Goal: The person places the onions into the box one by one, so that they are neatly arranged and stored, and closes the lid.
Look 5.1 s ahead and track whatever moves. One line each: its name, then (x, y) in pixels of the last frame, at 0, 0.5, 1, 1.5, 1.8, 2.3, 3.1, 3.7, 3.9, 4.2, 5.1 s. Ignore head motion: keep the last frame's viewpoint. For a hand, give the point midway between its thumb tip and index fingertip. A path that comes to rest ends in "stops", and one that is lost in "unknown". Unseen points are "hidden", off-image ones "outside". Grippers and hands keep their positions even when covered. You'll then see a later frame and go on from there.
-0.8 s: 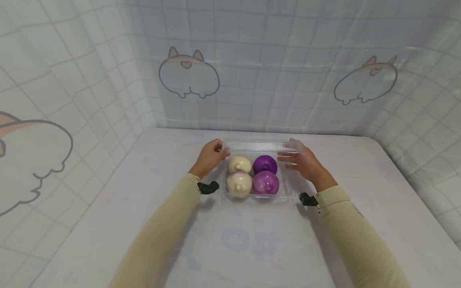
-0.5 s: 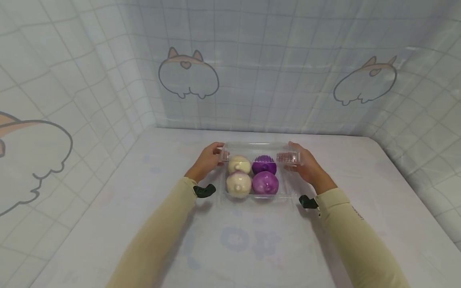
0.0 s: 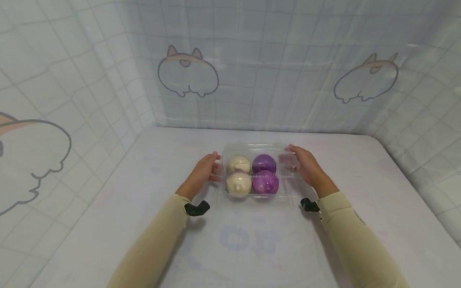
left hand: (213, 156) (212, 166) (213, 165) (216, 171) (218, 176) (219, 180) (221, 185) stops
right hand: (284, 147) (283, 154) (286, 157) (290, 160) (291, 162) (292, 163) (292, 165) (293, 169) (293, 170) (294, 179) (294, 198)

